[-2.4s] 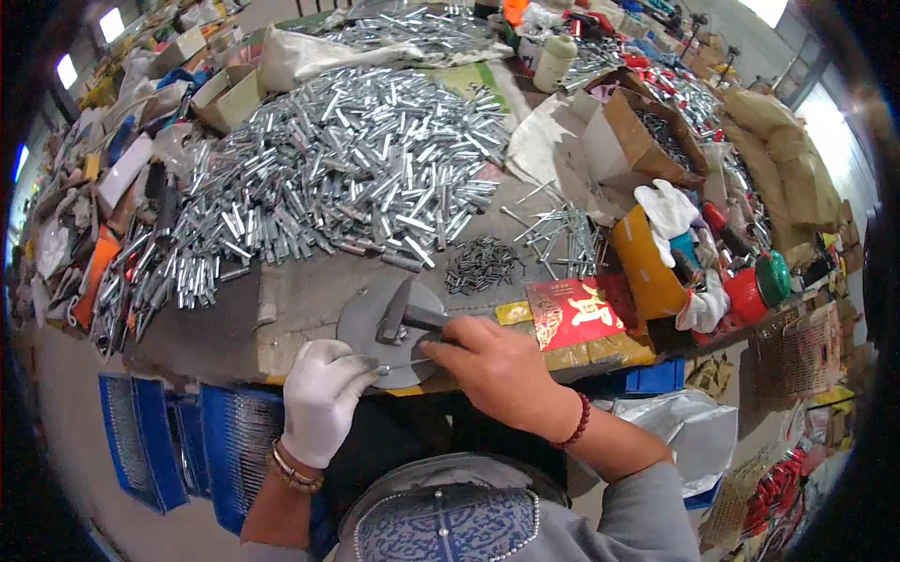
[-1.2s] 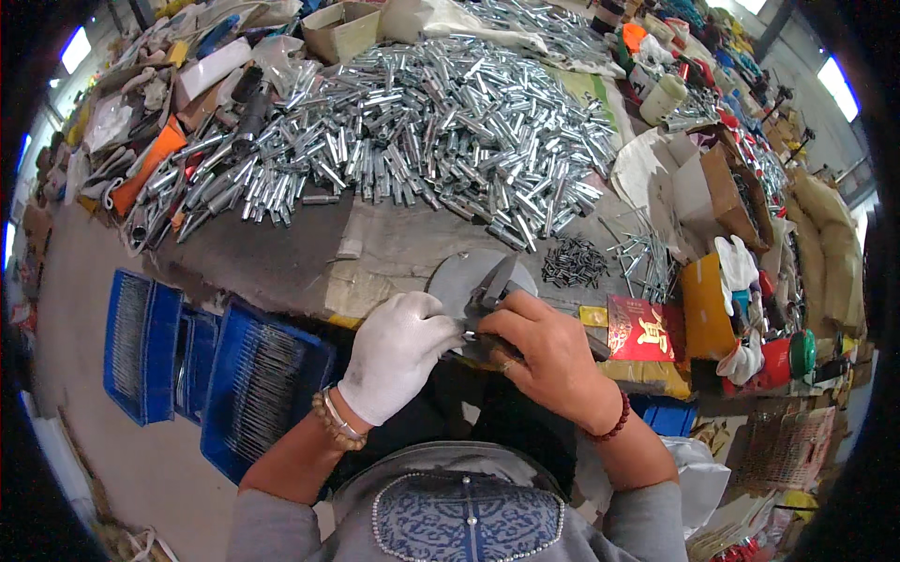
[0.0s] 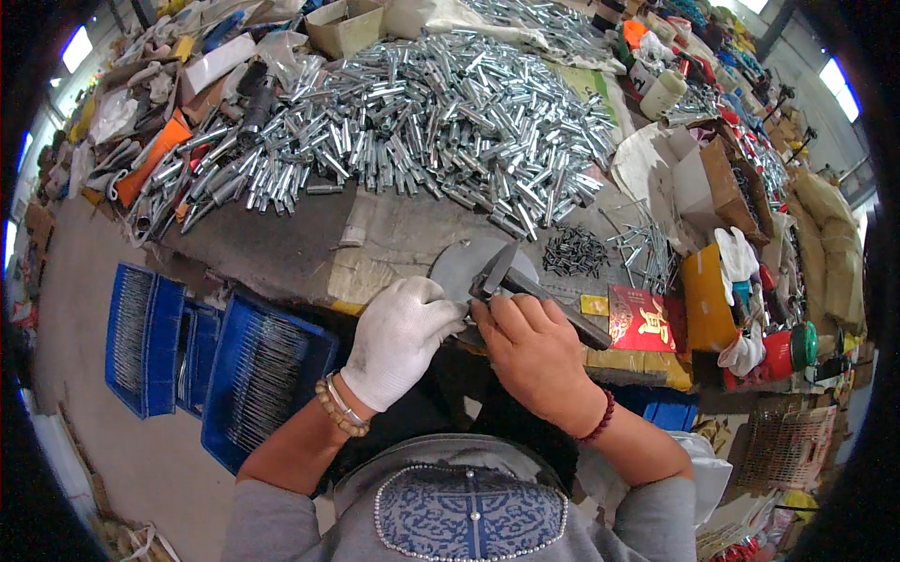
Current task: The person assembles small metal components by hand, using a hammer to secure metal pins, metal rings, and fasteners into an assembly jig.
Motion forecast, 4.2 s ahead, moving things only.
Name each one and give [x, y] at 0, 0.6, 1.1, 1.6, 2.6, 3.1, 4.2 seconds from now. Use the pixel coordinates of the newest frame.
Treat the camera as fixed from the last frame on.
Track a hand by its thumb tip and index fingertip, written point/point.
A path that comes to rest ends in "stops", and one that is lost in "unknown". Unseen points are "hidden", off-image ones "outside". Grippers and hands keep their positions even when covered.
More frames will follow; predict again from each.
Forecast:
metal sleeve with thin rod: [465, 320] [455, 305] [474, 322] [466, 306] [478, 312] [473, 315] [484, 321]
right hand: [490, 339]/[477, 311] [483, 330]/[468, 310] [503, 339]/[491, 313] [485, 333]/[487, 323] [522, 333]/[526, 314] [505, 331]/[498, 305] [557, 323]/[543, 281]

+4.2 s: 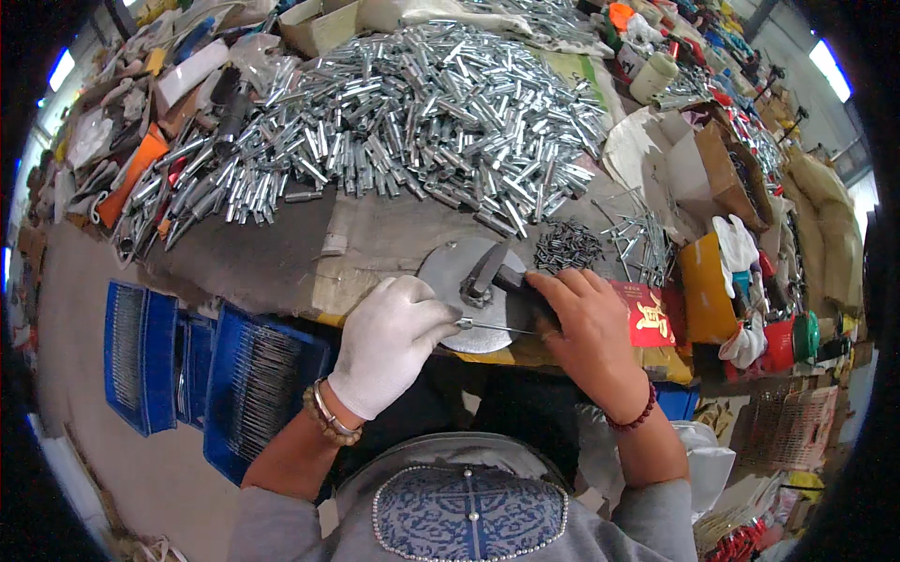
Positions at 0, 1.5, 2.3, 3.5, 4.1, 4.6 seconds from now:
hammer with dark handle: [513, 281] [519, 288] [517, 279] [532, 298] [510, 331] [512, 293]
metal sleeve with thin rod: [475, 325] [471, 321] [468, 328] [470, 325] [456, 326] [470, 332]
left hand: [448, 332]/[446, 321] [442, 326]/[453, 303] [432, 332]/[467, 310] [434, 332]/[439, 317] stops
right hand: [552, 322]/[536, 280] [560, 331]/[527, 271] [533, 342]/[526, 325] [559, 347]/[559, 291] [554, 372]/[528, 335] [554, 346]/[531, 289]

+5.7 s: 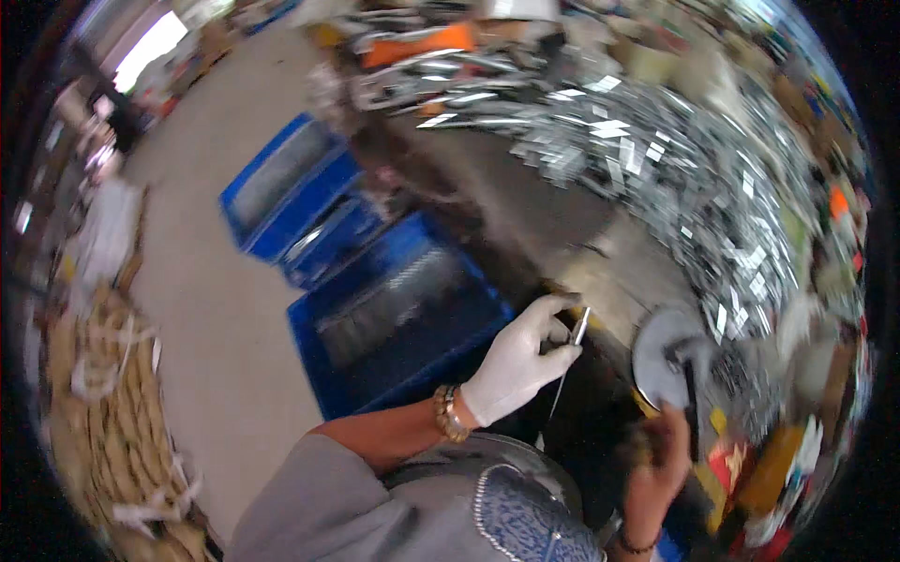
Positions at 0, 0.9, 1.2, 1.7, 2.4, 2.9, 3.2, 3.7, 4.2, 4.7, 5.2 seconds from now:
metal sleeve with thin rod: [575, 341] [331, 320] hidden hidden hidden hidden hidden hidden hidden hidden hidden
silver metal sleeve: hidden hidden hidden hidden hidden [619, 240] [633, 305] [655, 346] [629, 363] [635, 362] [630, 372]
left hand: [572, 351]/[572, 303] [330, 317]/[325, 310] [304, 270]/[305, 270] [607, 255]/[604, 234] [629, 227]/[638, 201] [611, 242]/[615, 210] [624, 307]/[641, 258] [662, 350]/[673, 312] [617, 362]/[625, 349] [623, 368]/[632, 353] [618, 369]/[629, 359]
right hand: [630, 449]/[651, 406] [690, 411]/[703, 388] [692, 416]/[703, 392] [640, 427]/[652, 401] [630, 419]/[645, 394] [741, 427]/[758, 404] [745, 426]/[761, 404] [660, 430]/[676, 402] [659, 425]/[670, 409] [658, 419]/[667, 403] [658, 416]/[664, 399]

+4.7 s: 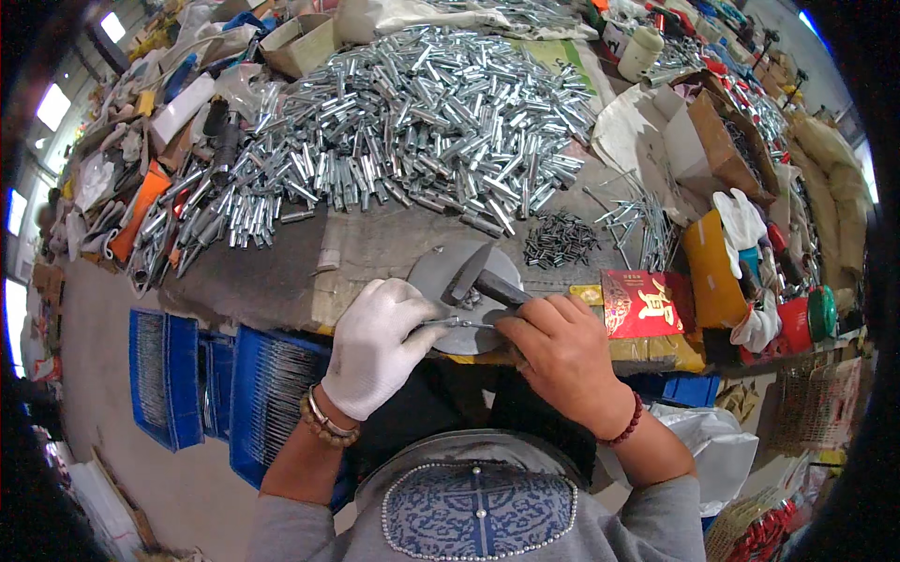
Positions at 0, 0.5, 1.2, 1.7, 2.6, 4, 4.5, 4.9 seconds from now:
hammer with dark handle: [501, 289] [501, 289] [501, 289] [501, 289] [501, 289] [502, 318] [494, 288] [494, 288]
silver metal sleeve: [443, 322] [448, 333] [448, 337] [455, 334] [445, 330] [454, 332] [451, 332] [439, 344]
thin metal rod: [480, 325] [475, 332] [495, 331] [481, 333] hidden [489, 334] [480, 367] [459, 391]
left hand: [439, 334]/[431, 318] [435, 338]/[436, 324] [436, 342]/[439, 329] [439, 343]/[441, 329] [431, 343]/[437, 327] [435, 344]/[434, 329] [435, 344]/[435, 316] [445, 371]/[420, 325]
right hand: [514, 349]/[508, 331] [509, 348]/[499, 331] [545, 280]/[534, 258] [501, 327]/[472, 293] [478, 350]/[446, 301] [547, 358]/[511, 302] [498, 400]/[493, 370] [466, 426]/[459, 397]

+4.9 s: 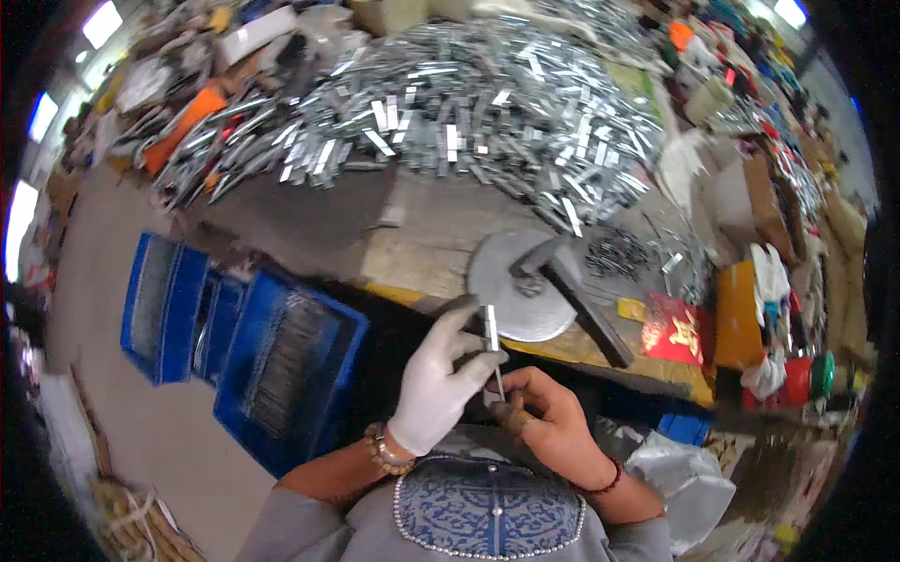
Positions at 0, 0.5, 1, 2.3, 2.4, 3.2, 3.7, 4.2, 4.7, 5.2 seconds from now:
silver metal sleeve: [491, 329] [282, 358] [257, 395] hidden hidden hidden hidden hidden hidden hidden
silver metal sleeve: hidden hidden hidden hidden [480, 175] [464, 205] [509, 308] [512, 313] [506, 317] [505, 317]
thin metal rod: hidden hidden hidden hidden hidden hidden hidden [564, 321] [539, 328] [537, 325]
left hand: [494, 356]/[476, 305] [293, 365]/[278, 354] [256, 397]/[249, 391] [485, 191]/[471, 168] [481, 191]/[471, 167] [457, 212]/[443, 203] [499, 318]/[498, 299] [507, 318]/[505, 305] [492, 323]/[497, 308] [489, 322]/[498, 308]
right hand: [496, 416]/[495, 386] [575, 341]/[585, 297] [578, 342]/[576, 303] [534, 377]/[528, 340] [539, 378]/[536, 342] [681, 281]/[680, 262] [673, 286]/[674, 269] [585, 345]/[596, 323] [573, 354]/[567, 335] [572, 350]/[561, 326]

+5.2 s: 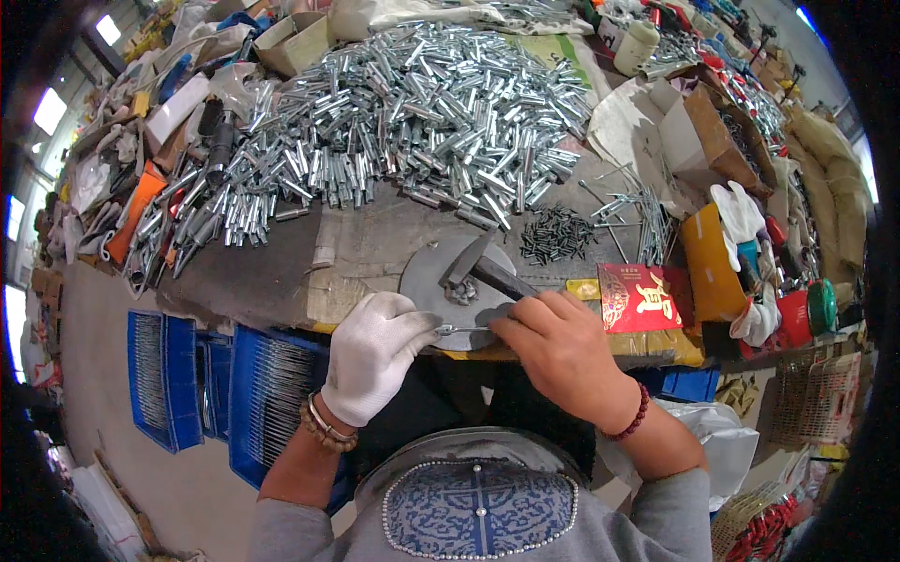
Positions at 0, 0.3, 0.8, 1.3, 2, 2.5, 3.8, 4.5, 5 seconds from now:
hammer with dark handle: [502, 278] [502, 278] [502, 278] [502, 278] [502, 278] [502, 309] [464, 288] stops
silver metal sleeve: [442, 329] [443, 333] [445, 334] [452, 330] [451, 328] [448, 329] [438, 338] [262, 445] hidden
thin metal rod: [474, 329] [469, 330] [493, 328] [487, 327] [468, 327] [486, 327] [457, 383] hidden hidden
left hand: [428, 337]/[430, 322] [430, 340]/[434, 325] [434, 344]/[437, 327] [435, 340]/[437, 322] [437, 339]/[438, 319] [433, 339]/[432, 325] [440, 368]/[410, 315] [269, 448]/[254, 441] [260, 455]/[261, 455]
right hand: [517, 345]/[498, 324] [509, 348]/[489, 330] [524, 251]/[520, 234] [481, 343]/[474, 314] [499, 336]/[477, 311] [547, 351]/[520, 305] [479, 418]/[465, 394] [524, 311]/[512, 277] [525, 319]/[514, 287]

